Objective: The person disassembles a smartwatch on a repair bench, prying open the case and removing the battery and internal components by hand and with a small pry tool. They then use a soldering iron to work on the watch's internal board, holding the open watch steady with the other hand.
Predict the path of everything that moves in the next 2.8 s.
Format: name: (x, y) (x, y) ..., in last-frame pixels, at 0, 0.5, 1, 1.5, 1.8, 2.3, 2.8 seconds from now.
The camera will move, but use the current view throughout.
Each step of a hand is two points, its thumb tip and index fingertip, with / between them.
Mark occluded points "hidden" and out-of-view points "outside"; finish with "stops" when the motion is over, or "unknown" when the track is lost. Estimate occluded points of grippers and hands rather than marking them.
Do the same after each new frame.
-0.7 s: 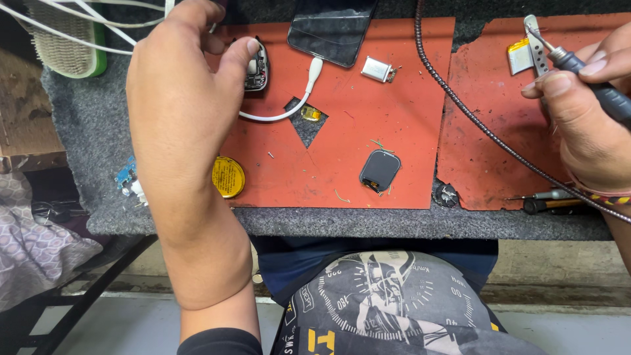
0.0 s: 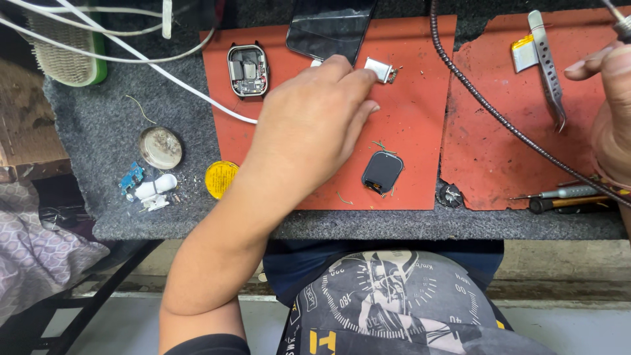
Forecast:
soldering iron: (623, 28) (618, 30) (620, 33) (594, 62) (579, 80) (569, 89) (551, 122)
small silver battery: (380, 71) (389, 77) (393, 93) stops
left hand: (371, 106)/(370, 75) (379, 90)/(377, 57) (336, 82)/(339, 67) (361, 127)/(351, 126) (359, 122)/(349, 122) (333, 122)/(332, 113) (343, 121)/(332, 116)
right hand: (617, 67)/(591, 80) (605, 72)/(585, 84) (608, 72)/(588, 83) (584, 87)/(600, 79) (557, 94)/(577, 85) (546, 97)/(565, 85) (517, 121)/(543, 104)

